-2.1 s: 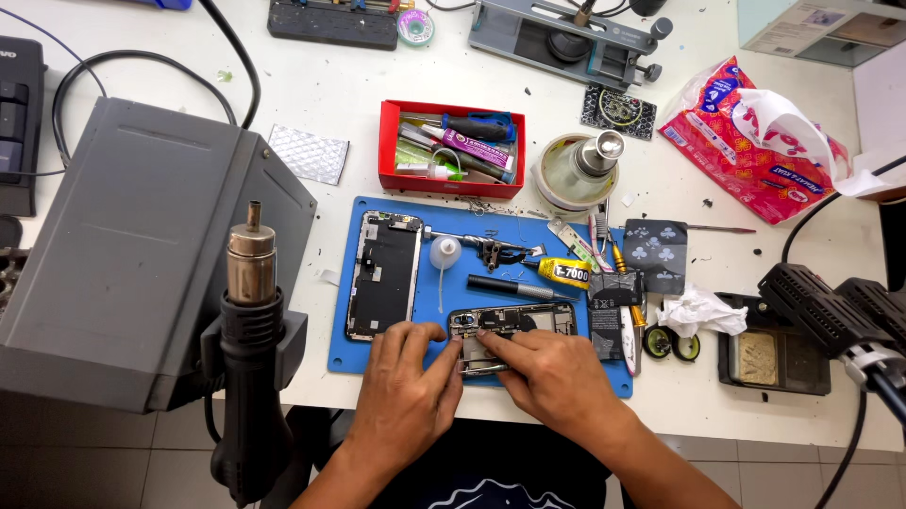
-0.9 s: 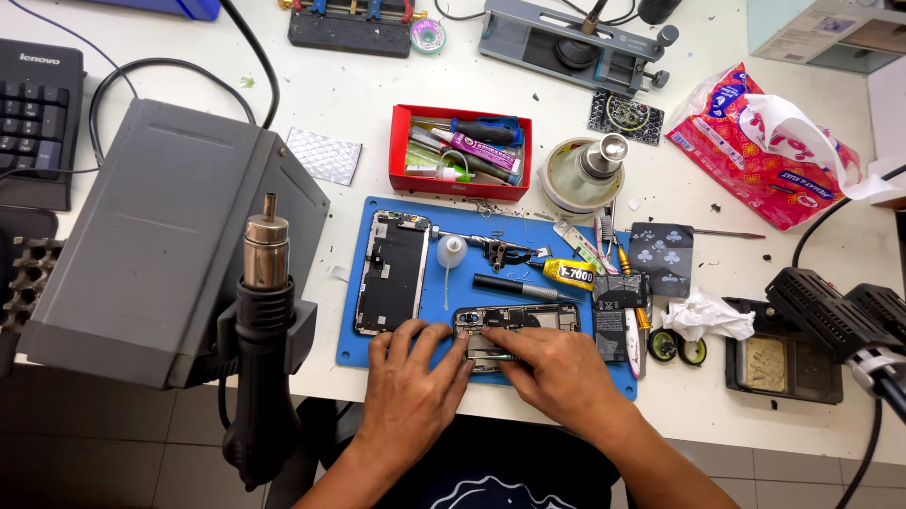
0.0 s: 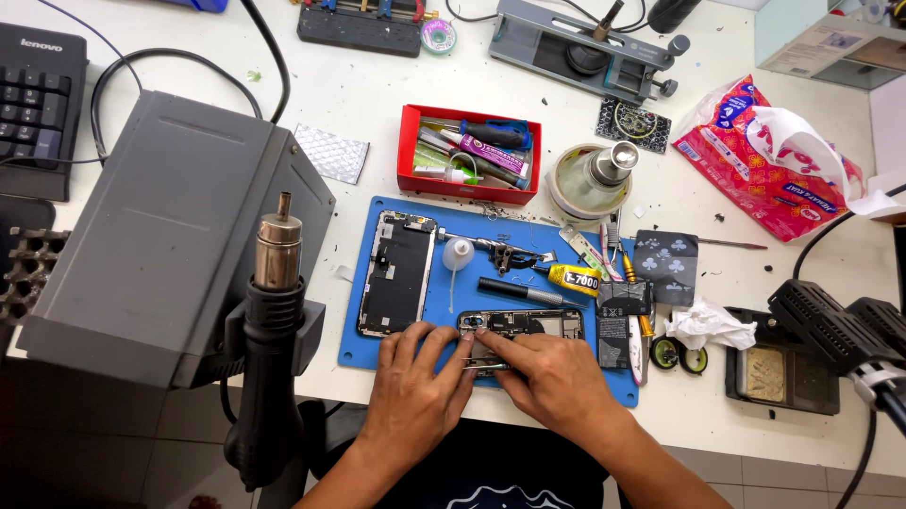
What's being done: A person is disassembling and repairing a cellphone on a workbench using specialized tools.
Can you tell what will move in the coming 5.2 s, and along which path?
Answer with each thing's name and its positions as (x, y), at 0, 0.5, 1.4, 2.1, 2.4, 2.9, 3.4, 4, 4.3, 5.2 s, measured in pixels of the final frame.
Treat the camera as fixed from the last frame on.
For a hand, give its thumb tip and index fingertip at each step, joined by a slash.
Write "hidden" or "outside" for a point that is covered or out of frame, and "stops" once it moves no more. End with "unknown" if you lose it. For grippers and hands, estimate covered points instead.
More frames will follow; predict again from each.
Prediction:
left hand: (473, 368)/(470, 336) (455, 366)/(465, 338) (455, 351)/(472, 318) (441, 349)/(472, 315) (445, 345)/(474, 316) (445, 340)/(471, 318) (437, 337)/(472, 318) (443, 341)/(471, 315) (440, 341)/(470, 319) (434, 338)/(455, 322)
right hand: (501, 367)/(478, 331) (499, 366)/(478, 329) (498, 369)/(477, 327) (493, 369)/(477, 328) (494, 367)/(476, 327) (487, 367)/(477, 328) (488, 366)/(479, 321) (482, 369)/(477, 320) (482, 368)/(476, 320) (470, 369)/(474, 317)

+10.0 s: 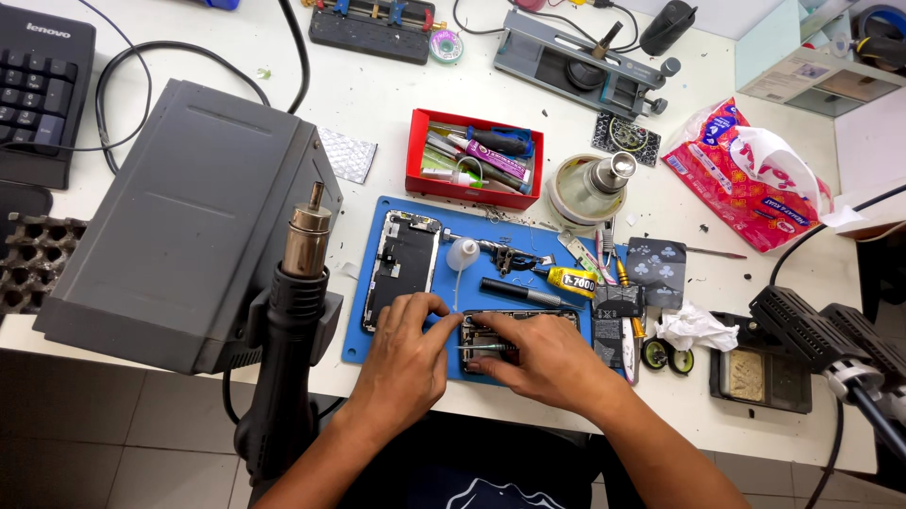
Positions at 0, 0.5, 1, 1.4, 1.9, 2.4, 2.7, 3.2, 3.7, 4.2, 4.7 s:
dark metal tweezers: (493, 348) (530, 334) (588, 323) (595, 324) (623, 339) (653, 337) (654, 336) (589, 329) (499, 332) (453, 330) (546, 321)
left hand: (437, 339)/(459, 313) (454, 334)/(458, 312) (462, 326)/(458, 337) (469, 324)/(457, 342) (486, 343)/(489, 300) (495, 360)/(502, 331) (498, 356)/(507, 332) (478, 354)/(486, 327) (490, 337)/(494, 344) (451, 338)/(458, 334) (469, 347)/(468, 300)
right hand: (473, 363)/(469, 318) (518, 351)/(515, 303) (565, 333)/(562, 293) (568, 326)/(570, 294) (595, 340)/(603, 312) (627, 342)/(628, 317) (628, 341)/(630, 315) (557, 331)/(562, 300) (491, 341)/(500, 308) (516, 356)/(510, 345) (536, 339)/(545, 323)

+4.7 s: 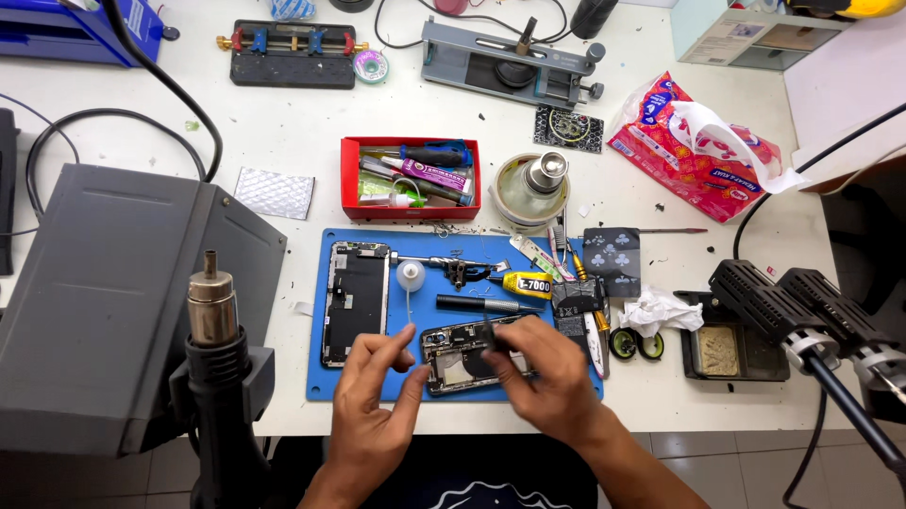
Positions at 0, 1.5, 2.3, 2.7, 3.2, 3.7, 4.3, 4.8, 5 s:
dark metal tweezers: (490, 336) (445, 320) (393, 325) (402, 330) (388, 331) stops
gold precision screwdriver: (587, 287) (587, 287) (587, 287) (587, 287) (587, 287) (595, 295) (619, 296) (596, 316) (571, 316)
left hand: (422, 371)/(413, 325) (395, 372)/(396, 347) (403, 372)/(406, 348) (418, 365)/(425, 340) (530, 370)/(534, 340) (556, 367)/(559, 341) (575, 318)/(569, 291) (531, 288)/(539, 271) (516, 286)/(523, 275)
right hand: (486, 354)/(493, 336) (481, 321)/(459, 309) (447, 326)/(419, 311) (458, 337)/(457, 321) (593, 321)/(600, 301) (592, 318)/(598, 288) (620, 329)/(616, 306) (610, 345)/(593, 327) (590, 343)/(572, 331)

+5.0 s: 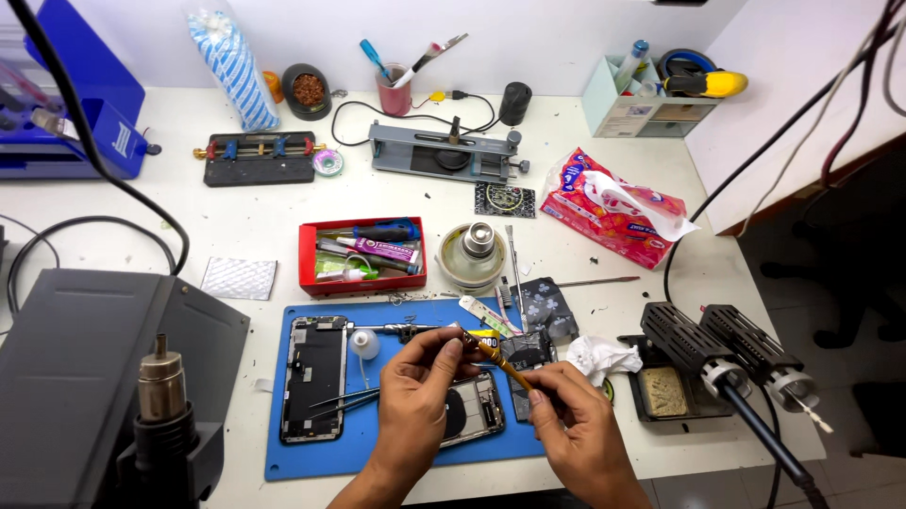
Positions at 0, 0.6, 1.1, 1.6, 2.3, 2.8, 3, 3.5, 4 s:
gold precision screwdriver: (507, 368) (463, 372) (445, 375) (453, 381) (458, 389) (464, 391) (485, 375) (483, 360) (439, 370)
left hand: (458, 344)/(465, 334) (419, 353)/(427, 349) (389, 357)/(410, 358) (390, 367)/(404, 367) (389, 379)/(401, 379) (375, 384)/(399, 378) (393, 407)/(396, 402) (434, 441)/(414, 409) (437, 441)/(417, 405)
right hand: (532, 393)/(516, 383) (485, 395)/(473, 388) (454, 400)/(442, 387) (475, 395)/(461, 378) (473, 397)/(460, 382) (477, 400)/(466, 385) (497, 388)/(495, 373) (496, 359)/(494, 356) (437, 372)/(438, 373)

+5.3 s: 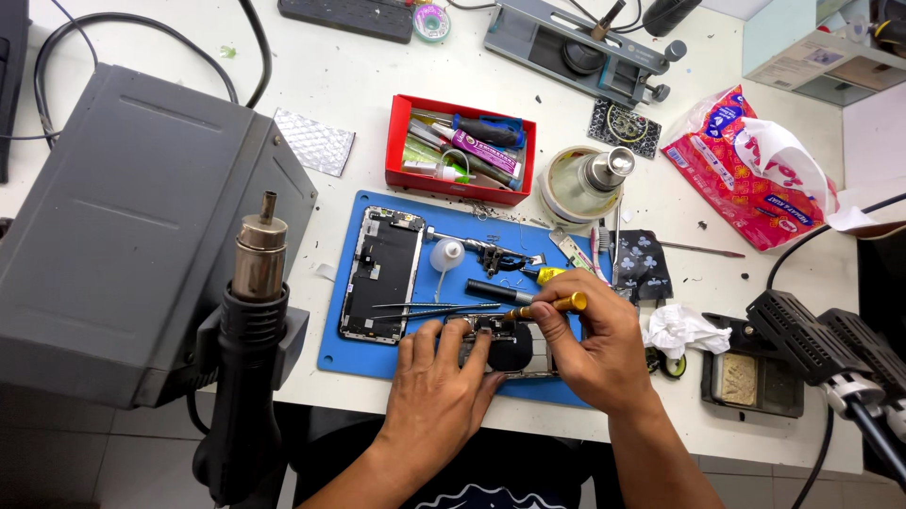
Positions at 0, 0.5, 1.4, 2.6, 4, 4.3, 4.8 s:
gold precision screwdriver: (544, 307) (525, 303) (521, 304) (491, 323) (491, 320) (490, 321) (555, 293)
left hand: (502, 376)/(485, 335) (500, 375)/(485, 335) (500, 374)/(485, 335) (441, 367)/(488, 331) (442, 372)/(486, 331) (442, 370)/(489, 325) (458, 365)/(481, 335)
right hand: (536, 303)/(539, 309) (514, 300)/(519, 310) (511, 301)/(517, 309) (488, 318)/(486, 305) (489, 317)/(484, 308) (487, 319)/(492, 320) (538, 300)/(543, 277)

